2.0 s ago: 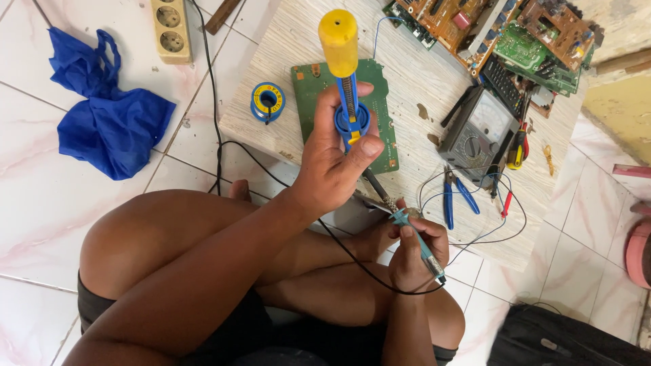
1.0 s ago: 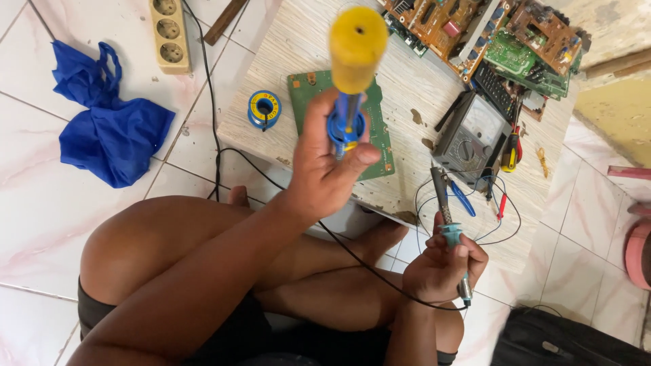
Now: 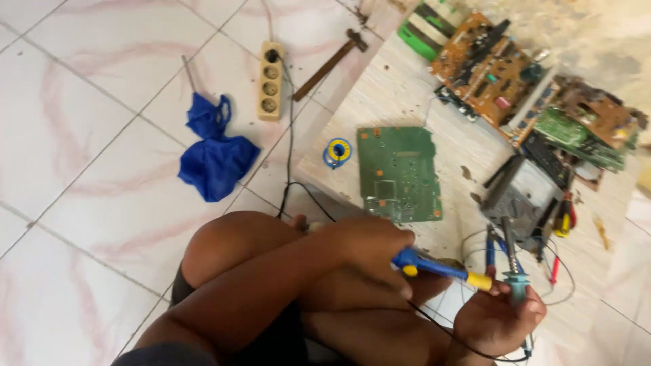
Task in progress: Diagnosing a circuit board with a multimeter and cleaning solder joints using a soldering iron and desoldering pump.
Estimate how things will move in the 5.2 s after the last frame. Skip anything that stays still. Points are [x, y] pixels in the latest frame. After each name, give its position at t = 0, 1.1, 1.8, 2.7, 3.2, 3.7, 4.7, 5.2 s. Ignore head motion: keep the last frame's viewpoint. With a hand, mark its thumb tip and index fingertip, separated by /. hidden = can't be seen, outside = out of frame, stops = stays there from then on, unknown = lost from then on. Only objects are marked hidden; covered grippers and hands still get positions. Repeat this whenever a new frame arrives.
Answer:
blue and yellow desoldering pump: [407, 260] [398, 149] [402, 156] [409, 158] [416, 164] [412, 172] [407, 165] [392, 144]
teal-handled soldering iron: [517, 281] [438, 257] [434, 256] [435, 255] [435, 255] [497, 273] [465, 258] [438, 256]
left hand: [406, 297]/[395, 256] [405, 169]/[404, 130] [411, 176]/[410, 135] [417, 178]/[416, 137] [426, 188]/[425, 142] [425, 206]/[428, 164] [416, 180]/[422, 172] [397, 161]/[401, 123]
right hand: [531, 304]/[529, 301] [441, 265]/[449, 264] [438, 263]/[445, 260] [438, 262]/[445, 260] [437, 261]/[445, 260] [520, 293]/[511, 282] [475, 271]/[478, 267] [444, 266]/[448, 262]

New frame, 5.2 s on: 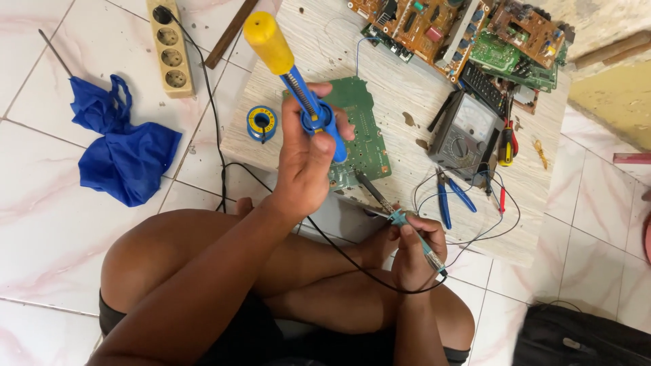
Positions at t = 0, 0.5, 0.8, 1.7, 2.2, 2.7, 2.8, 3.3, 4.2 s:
blue and yellow desoldering pump: [316, 116] [338, 126] [343, 126] [351, 131] [344, 126] [367, 265] [366, 268] [331, 127] [325, 126]
teal-handled soldering iron: [399, 219] [398, 219] [397, 218] [398, 218] [454, 228] [423, 230] [423, 231] [407, 221] [391, 219]
left hand: [323, 136]/[324, 88] [349, 148]/[347, 99] [356, 149]/[352, 100] [365, 152]/[362, 104] [369, 158]/[360, 107] [381, 298]/[375, 264] [384, 292]/[389, 251] [357, 148]/[356, 118] [337, 149]/[337, 100]
right hand: [406, 228]/[409, 223] [404, 226]/[409, 222] [404, 227]/[408, 223] [403, 226]/[408, 222] [470, 244]/[469, 238] [445, 249]/[439, 240] [442, 246]/[437, 236] [418, 230]/[420, 221] [398, 224]/[401, 219]

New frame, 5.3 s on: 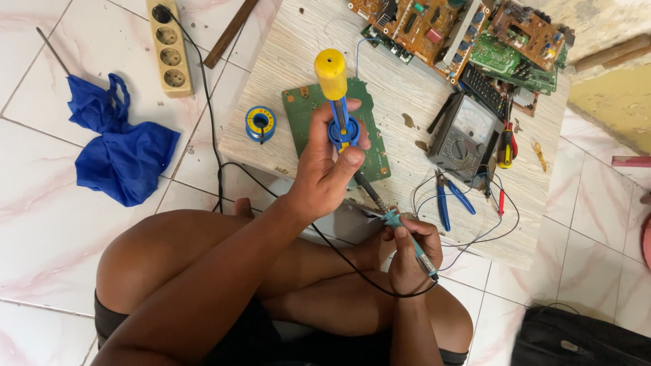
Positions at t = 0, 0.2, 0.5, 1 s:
teal-handled soldering iron: [393, 220] [393, 220] [393, 219] [452, 226]
left hand: [357, 150]/[355, 103] [358, 151]/[355, 103] [360, 152]/[359, 105] [370, 156]/[357, 105]
right hand: [400, 226]/[403, 220] [401, 226]/[403, 221] [400, 227]/[402, 221] [471, 243]/[468, 237]

